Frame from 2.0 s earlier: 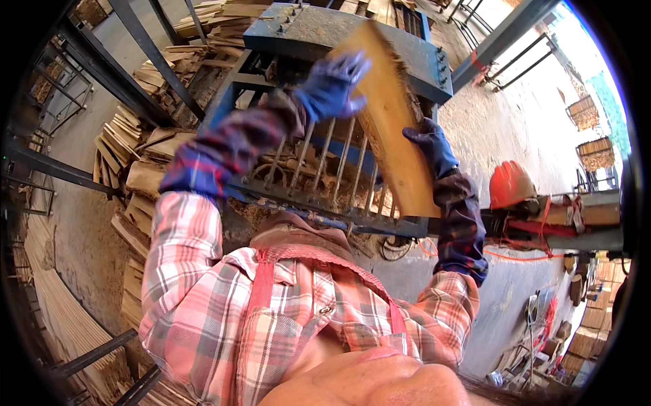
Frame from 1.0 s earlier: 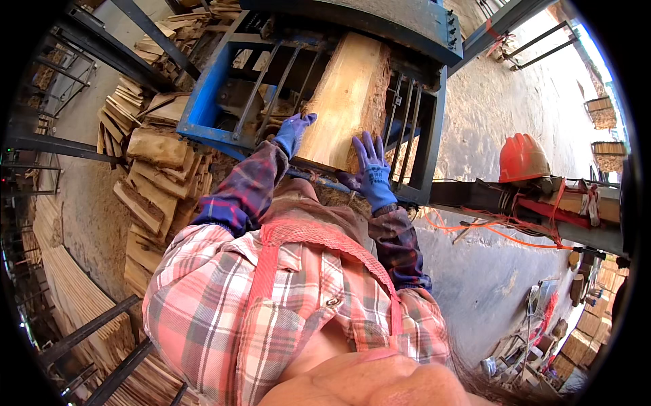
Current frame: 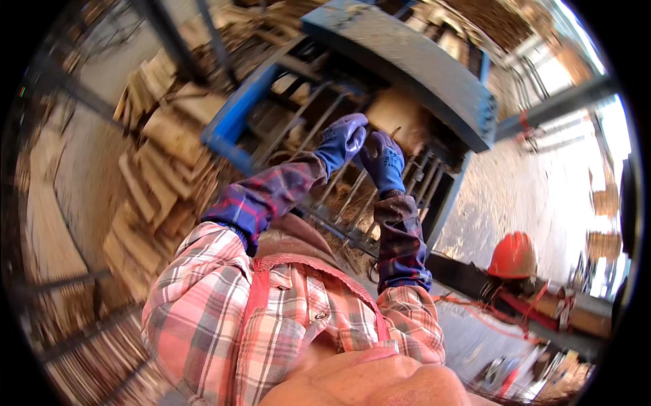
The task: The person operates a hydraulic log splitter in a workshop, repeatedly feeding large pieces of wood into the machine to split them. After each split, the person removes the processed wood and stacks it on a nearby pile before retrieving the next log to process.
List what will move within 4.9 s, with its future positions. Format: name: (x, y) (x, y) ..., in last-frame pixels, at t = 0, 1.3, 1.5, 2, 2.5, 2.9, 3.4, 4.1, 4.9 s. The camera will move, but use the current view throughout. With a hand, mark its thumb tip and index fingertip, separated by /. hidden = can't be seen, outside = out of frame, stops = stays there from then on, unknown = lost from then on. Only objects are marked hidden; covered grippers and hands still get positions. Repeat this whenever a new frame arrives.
bundle of bark-edged wood slabs: hidden (146, 158) (148, 159) (150, 176) (170, 196) (161, 202) (156, 199) (160, 227) (159, 222)
narrow wood slab with thick bark edges: hidden (136, 160) (139, 161) (140, 180) (161, 199) (149, 207) (145, 206) (150, 228) (149, 224)
thin wood strip: hidden hidden hidden hidden hidden hidden hidden (125, 244) (124, 261)
left hand: (364, 129)/(367, 121) (135, 177)/(132, 178) (135, 181)/(133, 185) (129, 191)/(128, 199) (156, 241)/(166, 241) (158, 246)/(155, 243) (133, 245)/(134, 241) (151, 275)/(158, 274) (137, 262)/(146, 262)
right hand: (366, 150)/(377, 134) (140, 175)/(150, 167) (152, 174)/(163, 168) (166, 179)/(168, 184) (190, 176)/(188, 178) (175, 188)/(176, 192) (173, 198)/(172, 204) (177, 234)/(185, 241) (169, 172)/(169, 181)

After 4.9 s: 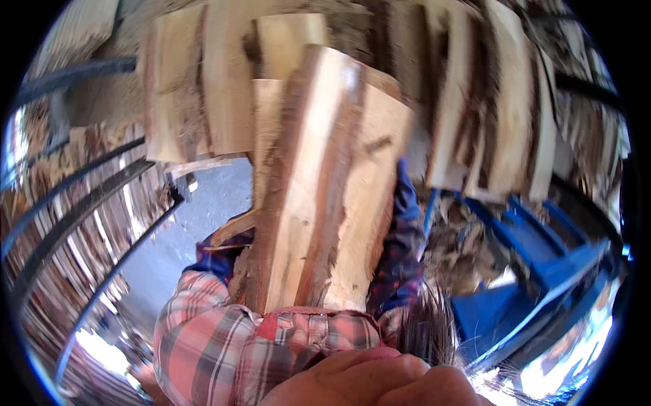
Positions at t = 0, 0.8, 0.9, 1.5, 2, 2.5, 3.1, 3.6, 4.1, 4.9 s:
bundle of bark-edged wood slabs: (320, 188) (390, 193) (403, 207) (451, 188) (501, 177) (464, 206) stops
narrow wood slab with thick bark edges: (305, 183) (399, 273) (414, 291) (423, 293) (500, 303) (504, 283) (383, 304) (343, 251) (375, 213) hidden
wide pale wood slab: hidden hidden hidden hidden hidden (477, 281) (477, 281) (477, 281) (477, 281) (497, 314)
thin wood strip: (234, 226) (243, 220) (244, 219) (258, 210) (497, 158) (530, 261) (530, 261) (530, 261) (530, 261) (501, 348)
left hand: (245, 211)/(255, 207) (244, 263)/(262, 228) (255, 274)/(273, 236) (281, 250)/(323, 196) (560, 153)/(525, 90) (424, 301)/(446, 298) (349, 291)/(355, 273) (307, 220)/(311, 202) (348, 208)/(349, 191) (477, 295)/(481, 265)
right hand: (401, 158)/(380, 153) (515, 304)/(498, 271) (516, 317)/(501, 289) (509, 341)/(513, 307) (489, 303)/(534, 297) (462, 284)/(463, 265) (343, 307)/(343, 296) (291, 278)/(317, 279) (386, 290)/(394, 280) (517, 336)/(512, 329)

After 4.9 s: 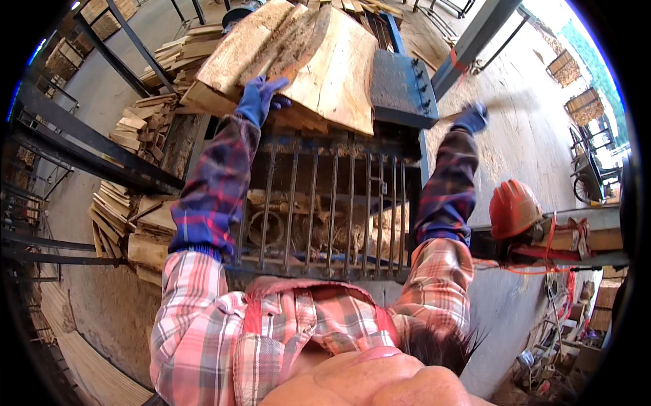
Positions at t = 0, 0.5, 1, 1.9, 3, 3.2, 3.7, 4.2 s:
wide pale wood slab: (331, 69) (350, 178) (314, 213) (323, 158) hidden hidden hidden hidden
sawdust-covered brown wood slab: hidden (326, 75) (326, 75) (326, 75) (348, 202) (331, 194) (336, 171) (341, 144)
narrow pale wood slab: hidden hidden hidden (308, 101) (308, 101) (308, 101) (308, 101) (320, 73)
left hand: (286, 77)/(284, 81) (296, 220)/(294, 211) (265, 244)/(259, 232) (287, 169)/(285, 164) (312, 242)/(305, 233) (303, 233)/(292, 226) (316, 200)/(308, 188) (337, 126)/(339, 111)
right hand: (466, 91)/(461, 99) (387, 216)/(383, 210) (344, 257)/(356, 229) (341, 168)/(350, 156) (381, 266)/(380, 259) (359, 276)/(375, 245) (355, 234)/(367, 205) (359, 152)/(359, 146)

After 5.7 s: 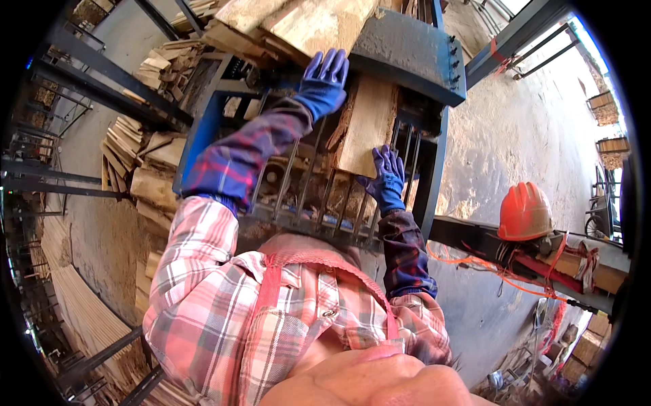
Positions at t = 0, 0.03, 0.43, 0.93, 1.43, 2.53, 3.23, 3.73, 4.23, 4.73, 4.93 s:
wide dusty wood slab: (323, 22) (323, 15) (355, 48) (358, 184) (312, 164) (337, 84) hidden hidden hidden hidden hidden
straight pale wood slab: hidden hidden (332, 70) (332, 70) (332, 70) (408, 83) (324, 181) (340, 145) (343, 102) hidden hidden
broad curved wood slab: (249, 12) (249, 12) (249, 12) (249, 12) (249, 12) (249, 12) (249, 12) (249, 12) (265, 2) (214, 71) (216, 149)
left hand: (342, 91)/(346, 68) (337, 76)/(345, 53) (380, 107)/(384, 88) (315, 186)/(309, 172) (275, 171)/(269, 161) (377, 131)/(371, 123) (290, 196)/(287, 187) (310, 165)/(303, 165) (226, 21)/(231, 28) (169, 114)/(174, 115) (194, 198)/(204, 204)
right hand: (360, 179)/(377, 150) (362, 173)/(377, 144) (385, 109)/(384, 101) (379, 216)/(374, 206) (310, 230)/(334, 193) (425, 111)/(411, 107) (335, 232)/(345, 207) (338, 211)/(350, 185) (351, 142)/(362, 124) (319, 53)/(298, 60) (271, 72)/(266, 70)

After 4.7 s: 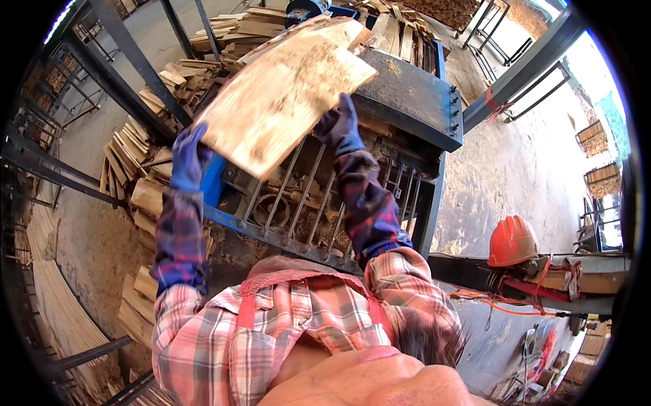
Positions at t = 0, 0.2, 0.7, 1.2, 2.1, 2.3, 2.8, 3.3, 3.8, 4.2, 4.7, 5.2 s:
broad curved wood slab: (280, 99) (274, 147) (288, 230) (313, 232) (321, 206) (325, 198) (333, 175) (334, 132) hidden hidden hidden hidden
tapered pale wood slab: hidden hidden hidden hidden hidden hidden (309, 75) (320, 55) (353, 112) (349, 190) (322, 189) (332, 181)
loose strip of bark: (343, 84) (343, 84) (343, 84) (343, 84) (343, 84) (343, 84) (343, 84) (343, 84) (382, 108) (405, 209) (520, 197) hidden
left hand: (202, 127)/(205, 129) (211, 213)/(219, 221) (204, 234)/(235, 223) (275, 225)/(273, 219) (276, 206)/(278, 202) (282, 194)/(282, 189) (303, 190)/(301, 181) (281, 49)/(275, 40) (322, 122)/(310, 116) (316, 200)/(309, 184) (289, 196)/(285, 186) (300, 191)/(293, 183)
right hand: (345, 95)/(324, 99) (303, 107)/(297, 104) (342, 208)/(334, 192) (346, 266)/(345, 262) (325, 270)/(348, 243) (324, 262)/(350, 236) (342, 238)/(356, 215) (350, 122)/(359, 115) (373, 157)/(368, 155) (411, 245)/(412, 242) (452, 196)/(473, 194) (325, 249)/(342, 216)

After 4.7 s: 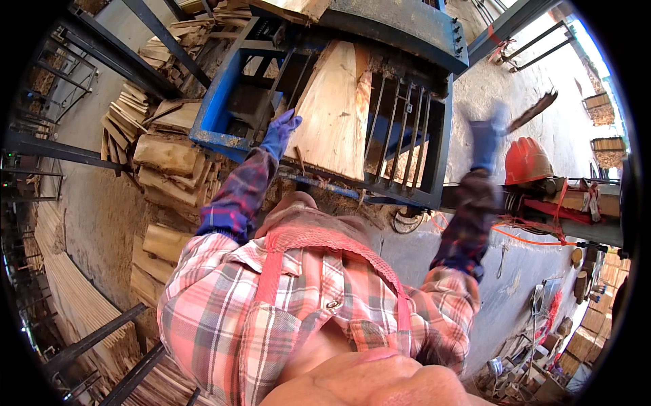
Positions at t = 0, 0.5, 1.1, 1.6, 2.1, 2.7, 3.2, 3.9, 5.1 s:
tapered pale wood slab: (334, 110) (344, 99) (353, 71) hidden hidden hidden hidden hidden hidden
pale wood slab with brown edge: (297, 8) (297, 8) outside (337, 23) (362, 119) (362, 95) (369, 73) hidden hidden
smooth pale wood slab: hidden hidden hidden (294, 1) (294, 1) (294, 1) outside (377, 122) (365, 60)
left hand: (301, 116)/(294, 110) (312, 110)/(303, 106) outside (300, 31)/(296, 32) (320, 140)/(316, 132) (333, 116)/(329, 105) (304, 12)/(308, 16) (333, 126)/(330, 123) (337, 56)/(336, 57)
right hand: (465, 108)/(485, 110) (341, 166)/(357, 130) (356, 106)/(370, 85) (369, 53)/(368, 58) (379, 177)/(390, 167) (366, 159)/(381, 131) (381, 107)/(397, 85) (399, 168)/(397, 163) (367, 98)/(382, 83)

